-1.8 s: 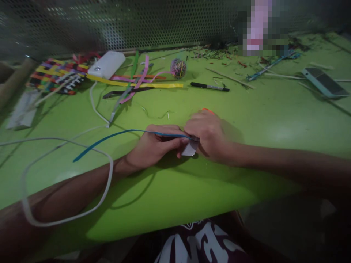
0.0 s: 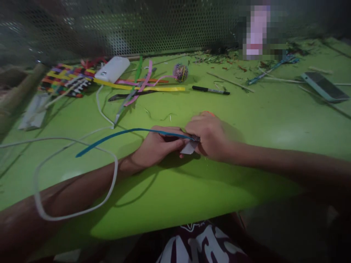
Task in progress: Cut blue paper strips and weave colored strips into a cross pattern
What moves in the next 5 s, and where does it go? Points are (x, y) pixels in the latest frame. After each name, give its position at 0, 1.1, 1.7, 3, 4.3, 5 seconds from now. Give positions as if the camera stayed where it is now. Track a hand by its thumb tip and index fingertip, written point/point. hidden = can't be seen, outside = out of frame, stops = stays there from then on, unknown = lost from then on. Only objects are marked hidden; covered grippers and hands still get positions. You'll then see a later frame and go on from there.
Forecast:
blue paper strip: (134, 130) (148, 102) (155, 101) (175, 92) (211, 115) (209, 113)
utility knife with orange handle: (195, 137) (212, 136) (205, 137) (207, 133) outside (273, 55)
left hand: (189, 141)/(189, 147) (190, 137)/(188, 140) (189, 139)/(189, 142) (190, 146)/(185, 150) (191, 158)/(184, 160) (187, 146)/(177, 150)
right hand: (195, 139)/(198, 142) (191, 134)/(189, 133) (186, 130)/(192, 136) (193, 133)/(198, 138) outside/(279, 8) (248, 49)/(252, 59)

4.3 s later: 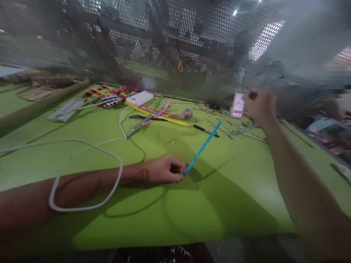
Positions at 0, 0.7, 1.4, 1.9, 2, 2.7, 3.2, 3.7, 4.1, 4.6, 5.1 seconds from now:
blue paper strip: (203, 148) (202, 146) (200, 157) (193, 158) (191, 157) (200, 158) stops
utility knife with orange handle: (253, 97) (242, 122) (223, 149) (217, 153) (211, 154) (218, 142) (229, 132) (219, 136) (213, 120) (204, 110) (193, 98)
left hand: (182, 179)/(176, 179) (182, 167)/(173, 169) (184, 159)/(171, 165) (186, 158)/(185, 152) (187, 157)/(187, 153) (187, 162)/(183, 163) (187, 162)/(183, 164) (186, 159)/(185, 157) (188, 160)/(185, 159) (189, 162)/(186, 161) (188, 164)/(186, 163)
right hand: (245, 96)/(245, 101) (229, 116)/(231, 120) (224, 154)/(226, 160) (202, 161)/(204, 165) (196, 164)/(198, 166) (204, 135)/(205, 138) (214, 125)/(216, 127) (203, 136)/(206, 140) (196, 115)/(203, 118) (190, 106)/(193, 106) (188, 103)/(187, 102)

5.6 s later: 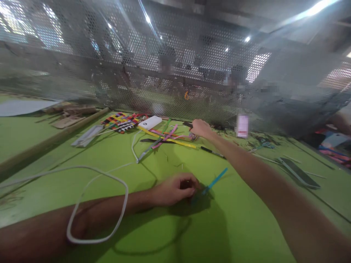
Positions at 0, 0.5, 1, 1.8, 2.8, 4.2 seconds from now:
blue paper strip: (210, 185) (211, 184) (201, 183) (202, 150) (159, 165) (169, 163)
utility knife with orange handle: (191, 126) (205, 115) (213, 181) (218, 177) (202, 192) (200, 193)
left hand: (199, 195)/(198, 191) (198, 199)/(196, 189) (197, 185)/(193, 173) (199, 193)/(193, 189) (197, 191)/(192, 188) (199, 193)/(196, 190)
right hand: (191, 130)/(193, 129) (200, 119)/(200, 121) (202, 183)/(204, 187) (209, 176)/(198, 160) (199, 187)/(201, 195) (195, 187)/(199, 196)

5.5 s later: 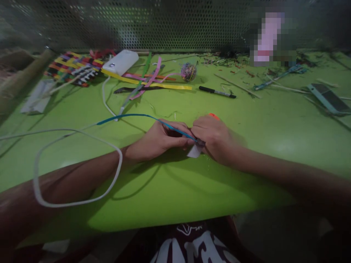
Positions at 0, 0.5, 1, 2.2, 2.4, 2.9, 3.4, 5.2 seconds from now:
blue paper strip: (148, 116) (145, 115) (151, 108) (177, 104) (183, 106) (192, 116) (174, 118) (165, 109)
utility knife with orange handle: (201, 140) (200, 140) (199, 141) (205, 110) (194, 81) (216, 31) hidden (186, 45)
left hand: (195, 143)/(195, 143) (194, 144)/(194, 143) (192, 145)/(194, 145) (196, 156)/(192, 153) (198, 156)/(194, 153) (197, 162)/(195, 160) (194, 159)/(190, 155) (198, 144)/(193, 142)
right hand: (190, 134)/(196, 144) (189, 133)/(197, 143) (192, 134)/(199, 144) (194, 100)/(195, 110) (185, 77)/(187, 81) (198, 26)/(195, 28) (201, 47)/(198, 53) (177, 63)/(183, 55)

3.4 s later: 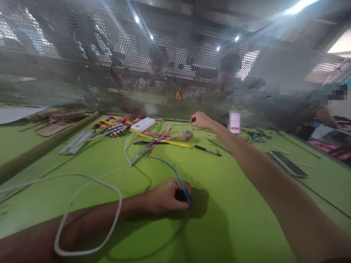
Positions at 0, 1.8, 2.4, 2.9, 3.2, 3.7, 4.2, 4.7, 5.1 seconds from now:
blue paper strip: (174, 169) (169, 161) (174, 160) (167, 154) (173, 156) (163, 162) (159, 161) (157, 163) (152, 166)
utility knife with orange handle: hidden (185, 121) (188, 115) (181, 125) (144, 127) (196, 155) (194, 190) stops
left hand: (189, 210)/(186, 206) (193, 194)/(188, 192) (194, 194)/(188, 194) (185, 171)/(182, 175) (182, 171)/(182, 175) (188, 178)/(189, 184) (189, 187)/(185, 195) (190, 189)/(189, 195) (189, 191)/(190, 195)
right hand: (193, 124)/(192, 126) (178, 129)/(182, 125) (175, 118)/(182, 124) (165, 130)/(176, 137) (138, 135)/(140, 136) (185, 156)/(196, 161) (188, 183)/(193, 193) stops

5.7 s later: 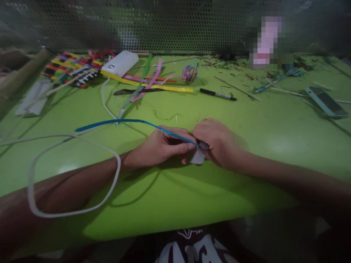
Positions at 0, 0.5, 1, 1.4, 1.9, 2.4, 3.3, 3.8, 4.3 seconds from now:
left hand: (196, 146)/(198, 151) (197, 146)/(199, 150) (196, 146)/(197, 150) (196, 147)/(196, 151) (196, 148)/(193, 154) (197, 149)/(196, 154) (198, 151)/(193, 158) (197, 150)/(191, 159) (199, 151)/(194, 157)

